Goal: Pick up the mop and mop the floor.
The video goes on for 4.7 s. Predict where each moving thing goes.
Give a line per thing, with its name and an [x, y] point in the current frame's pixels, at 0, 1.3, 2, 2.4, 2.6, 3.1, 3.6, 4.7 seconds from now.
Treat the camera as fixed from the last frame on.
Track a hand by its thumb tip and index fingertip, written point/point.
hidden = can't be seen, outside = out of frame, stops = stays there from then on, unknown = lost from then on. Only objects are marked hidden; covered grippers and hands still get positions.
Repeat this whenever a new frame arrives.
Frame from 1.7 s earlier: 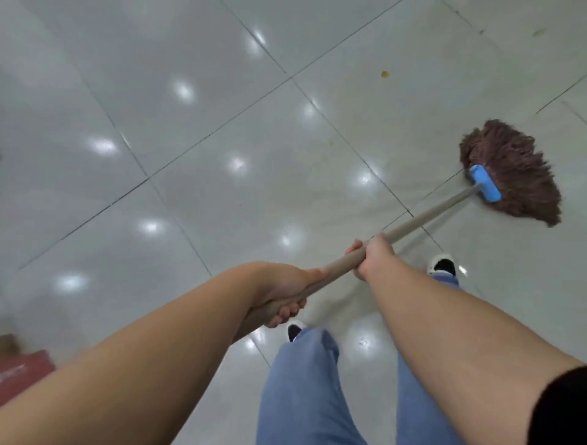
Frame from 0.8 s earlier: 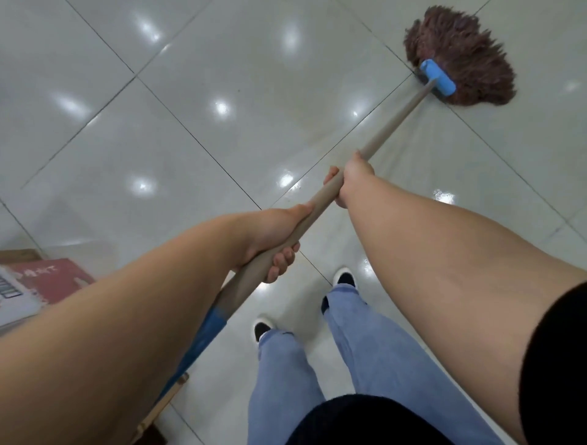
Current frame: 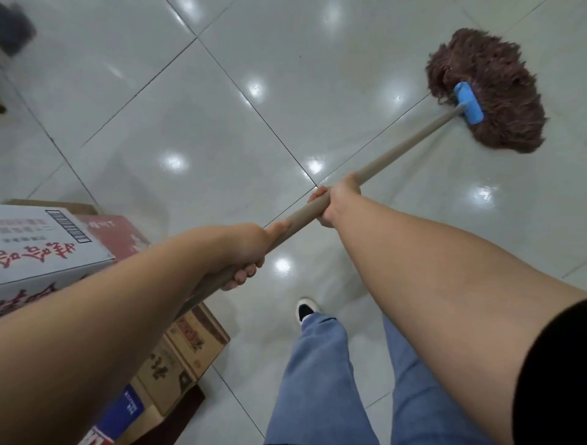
brown string mop with blue grip: [371, 170] outside outside outside outside outside outside outside
left hand: [290, 219]/[258, 261] outside outside outside outside unknown
right hand: [345, 170]/[325, 184] outside outside outside outside outside outside outside

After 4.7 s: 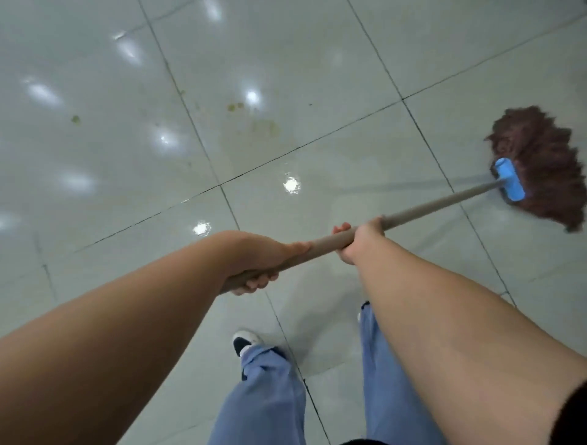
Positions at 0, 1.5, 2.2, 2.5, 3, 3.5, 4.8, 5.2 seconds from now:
brown string mop with blue grip: [396, 220] [19, 178] outside outside outside outside outside outside
left hand: [313, 245]/[269, 275] outside outside outside outside outside outside outside
right hand: [376, 209]/[351, 224] [80, 181]/[51, 185] outside outside outside outside outside outside

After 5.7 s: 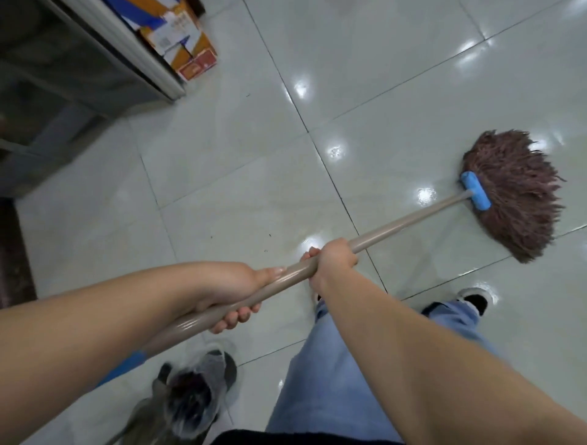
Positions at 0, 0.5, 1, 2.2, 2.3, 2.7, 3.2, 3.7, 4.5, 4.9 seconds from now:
brown string mop with blue grip: [366, 240] [525, 153] outside hidden hidden hidden hidden hidden outside outside
left hand: [285, 270]/[250, 307] [467, 165]/[437, 190] outside unknown
right hand: [335, 242]/[329, 244] [471, 160]/[460, 167] outside unknown

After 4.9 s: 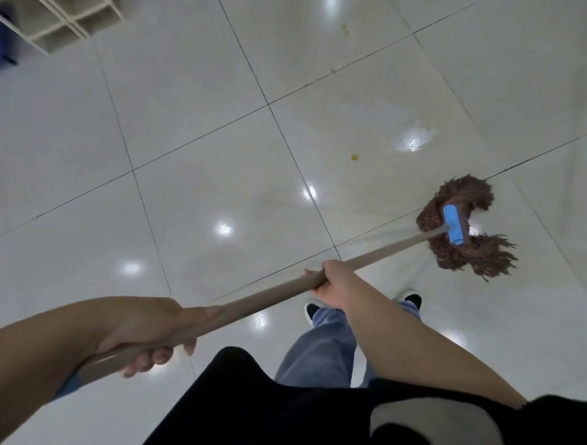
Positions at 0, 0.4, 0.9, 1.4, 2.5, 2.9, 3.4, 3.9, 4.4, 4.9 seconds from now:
brown string mop with blue grip: [362, 261] [405, 250] [481, 221] [482, 344] outside outside outside [485, 167] [435, 62] [455, 43]
left hand: [225, 315]/[183, 359] [349, 268]/[325, 302] [450, 234]/[438, 262] [421, 437]/outside outside outside outside [515, 223]/[554, 253] [451, 101]/[479, 116] [479, 61]/[504, 74]
right hand: [318, 266]/[320, 269] [399, 241]/[393, 248] [485, 200]/[468, 215] [432, 321]/[437, 336] outside outside [555, 385]/[573, 418] [455, 185]/[461, 201] [414, 91]/[423, 101] [425, 54]/[431, 60]

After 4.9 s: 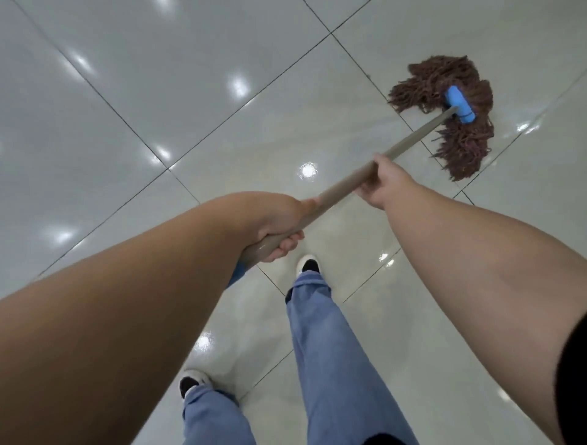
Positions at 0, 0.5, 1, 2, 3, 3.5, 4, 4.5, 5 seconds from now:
brown string mop with blue grip: [367, 171] [57, 443] outside [476, 139] [248, 380] [515, 112] outside outside outside
left hand: [322, 200]/[296, 237] outside outside [440, 180]/[415, 209] outside [461, 147]/[434, 184] outside outside outside
right hand: [368, 154]/[359, 164] [117, 364]/[96, 385] outside [443, 154]/[436, 156] [223, 342]/[208, 373] [461, 117]/[442, 133] outside outside outside

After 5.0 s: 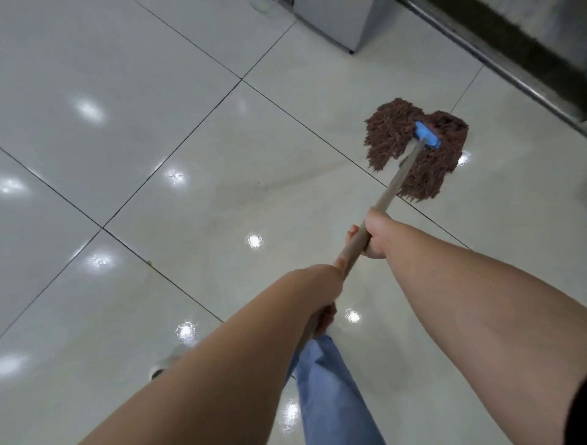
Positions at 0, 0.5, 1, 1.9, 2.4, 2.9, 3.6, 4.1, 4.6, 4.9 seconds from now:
brown string mop with blue grip: [382, 204] [272, 270] outside outside [195, 284] [181, 381] outside [260, 323] [561, 231] outside
left hand: [346, 253]/[329, 300] [189, 341]/[155, 401] outside outside [112, 357]/[63, 420] outside outside [159, 380]/[105, 439] [576, 233]/[556, 298] unknown
right hand: [366, 211]/[359, 223] [259, 270]/[251, 280] outside outside [203, 252]/[199, 271] [199, 339]/[189, 360] outside [252, 295]/[226, 307] [583, 237]/[497, 220] outside

